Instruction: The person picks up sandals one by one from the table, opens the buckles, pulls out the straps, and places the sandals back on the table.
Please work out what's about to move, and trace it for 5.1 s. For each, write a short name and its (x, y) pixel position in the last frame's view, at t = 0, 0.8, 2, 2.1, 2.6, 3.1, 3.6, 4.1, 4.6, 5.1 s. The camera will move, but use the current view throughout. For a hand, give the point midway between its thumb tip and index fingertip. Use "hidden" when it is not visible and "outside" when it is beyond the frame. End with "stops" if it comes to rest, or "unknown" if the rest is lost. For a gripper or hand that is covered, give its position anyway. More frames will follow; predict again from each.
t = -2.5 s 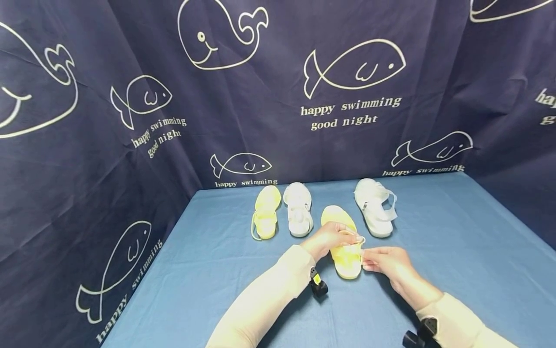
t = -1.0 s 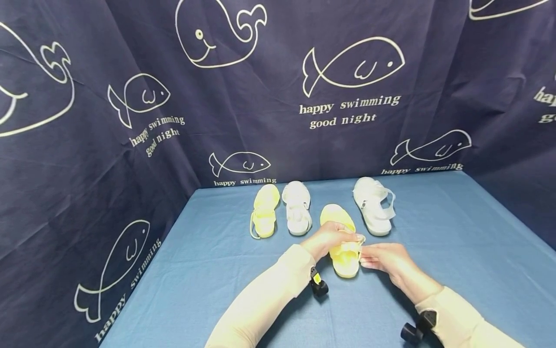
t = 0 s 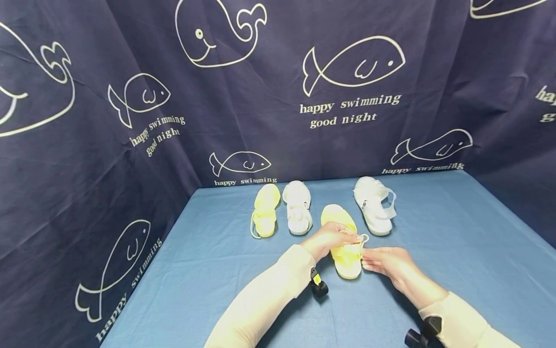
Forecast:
right hand: (367, 256) (367, 256) (370, 247) (371, 244) (373, 234) (374, 240) (368, 246) (362, 239) stops

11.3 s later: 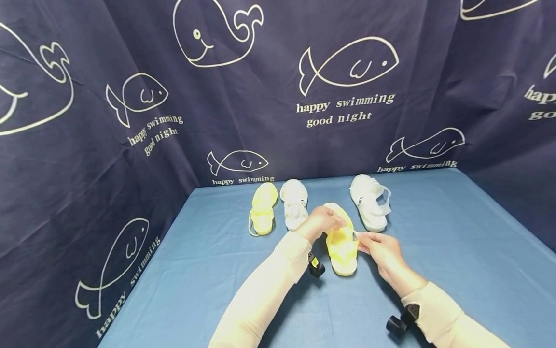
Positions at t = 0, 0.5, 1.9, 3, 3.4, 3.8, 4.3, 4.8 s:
yellow sandal: (341, 241) (340, 241) (338, 241) (338, 240) (337, 239) (337, 239) (336, 236) (333, 231)
left hand: (350, 226) (342, 213) (336, 209) (336, 244) (338, 250) (339, 252) (338, 249) (337, 243)
right hand: (365, 237) (364, 237) (351, 238) (355, 251) (355, 254) (354, 255) (352, 251) (349, 244)

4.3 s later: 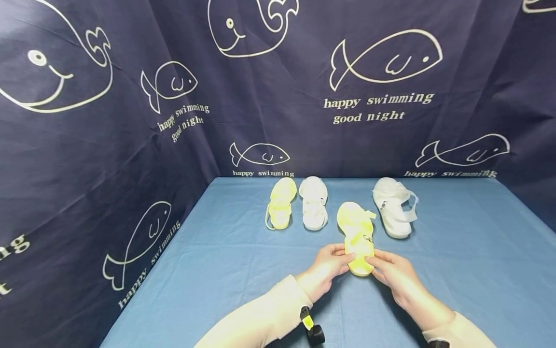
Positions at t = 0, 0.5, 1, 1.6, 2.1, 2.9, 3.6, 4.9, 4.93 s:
yellow sandal: (357, 239) (355, 233) (354, 228) (354, 221) (353, 216) (353, 209) stops
left hand: (359, 252) (358, 245) (358, 240) (357, 232) (357, 226) (357, 218) (357, 215) (340, 198) (338, 197)
right hand: (373, 255) (371, 248) (370, 243) (367, 235) (367, 229) (368, 221) (369, 219) (351, 197) (351, 197)

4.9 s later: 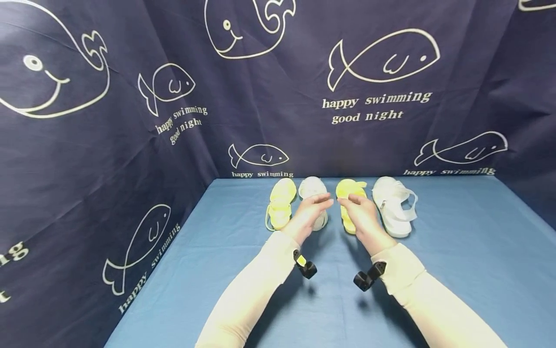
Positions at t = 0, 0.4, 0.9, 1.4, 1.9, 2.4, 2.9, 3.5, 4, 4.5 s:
white sandal: (314, 202) (314, 202) (314, 202) (314, 203) (313, 204) (313, 207) (313, 213) (314, 222) (315, 227) (314, 234)
left hand: (338, 198) (320, 193) (311, 200) (313, 205) (316, 208) (316, 213) (314, 220) (314, 229) (314, 236) (314, 244)
right hand: (350, 197) (339, 197) (332, 203) (330, 206) (324, 208) (324, 213) (324, 220) (327, 229) (327, 236) (328, 244)

